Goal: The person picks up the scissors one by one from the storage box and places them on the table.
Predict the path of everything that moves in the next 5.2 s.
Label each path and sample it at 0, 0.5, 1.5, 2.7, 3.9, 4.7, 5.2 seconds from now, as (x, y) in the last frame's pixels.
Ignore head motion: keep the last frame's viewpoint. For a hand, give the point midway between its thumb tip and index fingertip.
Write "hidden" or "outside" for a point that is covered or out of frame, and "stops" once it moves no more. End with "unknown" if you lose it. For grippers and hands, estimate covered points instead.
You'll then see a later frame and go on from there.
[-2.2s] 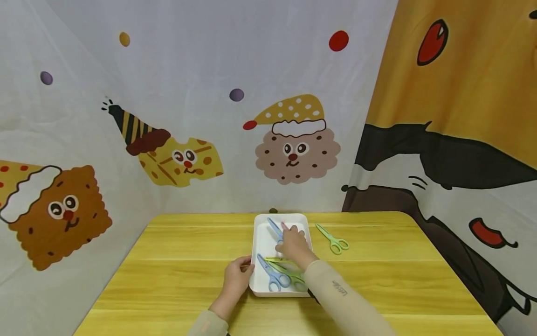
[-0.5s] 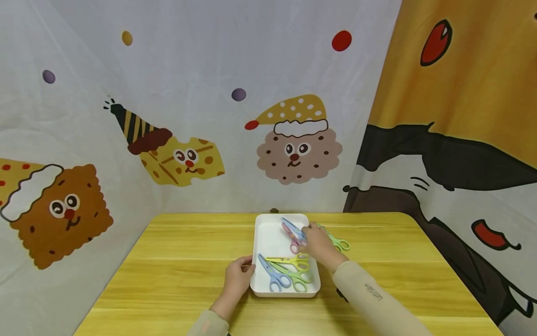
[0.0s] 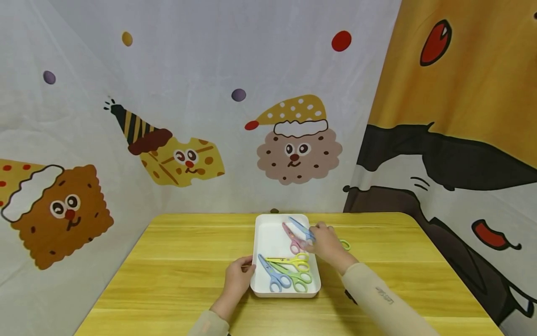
blue scissors: (305, 231) (314, 230) (332, 230) (345, 233) (356, 235) (362, 238) (364, 241)
right hand: (308, 239) (319, 236) (336, 236) (347, 240) (360, 243) (367, 247) (369, 249)

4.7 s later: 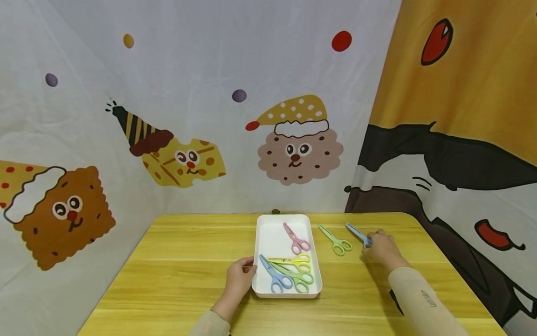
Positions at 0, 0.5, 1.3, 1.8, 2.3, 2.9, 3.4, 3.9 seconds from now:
right hand: (369, 248) (371, 250) (369, 250) (369, 248) (369, 247) (369, 247) (368, 247) (357, 234)

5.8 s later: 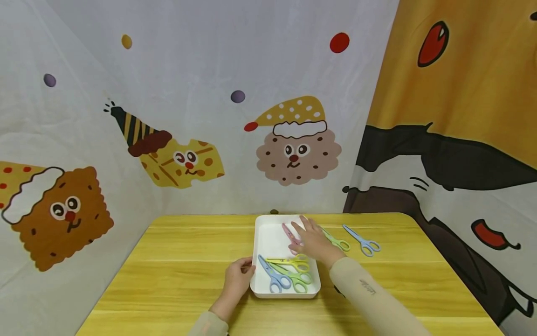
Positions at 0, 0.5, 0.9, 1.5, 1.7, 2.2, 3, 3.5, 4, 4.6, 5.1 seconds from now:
right hand: (292, 236) (286, 238) (287, 239) (291, 249) (291, 252) (290, 254) (290, 255) (290, 253) (292, 246) stops

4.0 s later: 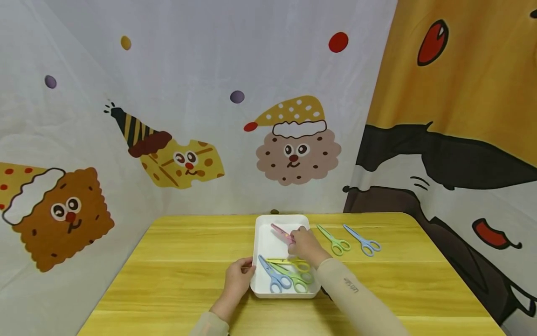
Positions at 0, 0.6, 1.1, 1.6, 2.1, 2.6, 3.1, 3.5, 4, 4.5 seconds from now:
pink scissors: (287, 236) (288, 236) (288, 233) (289, 231) (297, 228) (309, 225) (318, 225) (325, 226) (336, 225) (345, 227)
right hand: (292, 246) (293, 245) (293, 243) (294, 241) (300, 236) (313, 233) (323, 233) (329, 231) (340, 231) (348, 233)

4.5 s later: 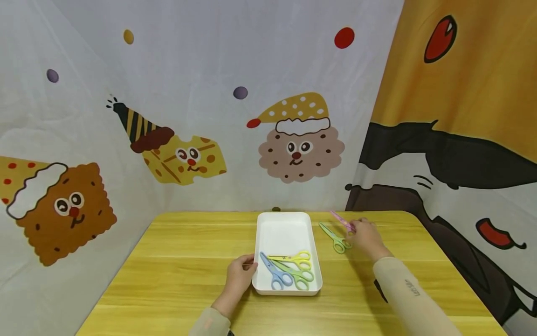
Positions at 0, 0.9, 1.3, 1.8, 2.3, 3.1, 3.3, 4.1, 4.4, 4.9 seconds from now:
pink scissors: (347, 225) (363, 227) (369, 228) (379, 232) (389, 235) (397, 241) stops
right hand: (350, 231) (369, 235) (375, 238) (382, 240) (394, 243) (402, 249) stops

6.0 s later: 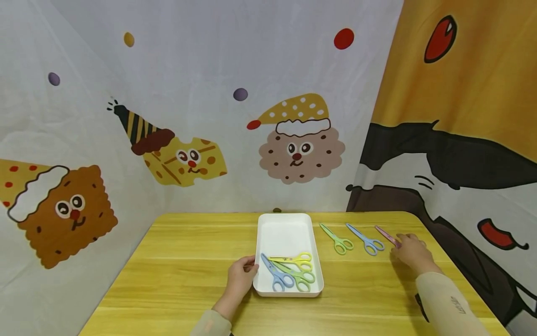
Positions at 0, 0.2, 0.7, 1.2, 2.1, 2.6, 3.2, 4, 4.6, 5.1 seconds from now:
right hand: (399, 244) (390, 237) (366, 229) (350, 228) (319, 235) (306, 239) (293, 250) (296, 266) (299, 269) (300, 269)

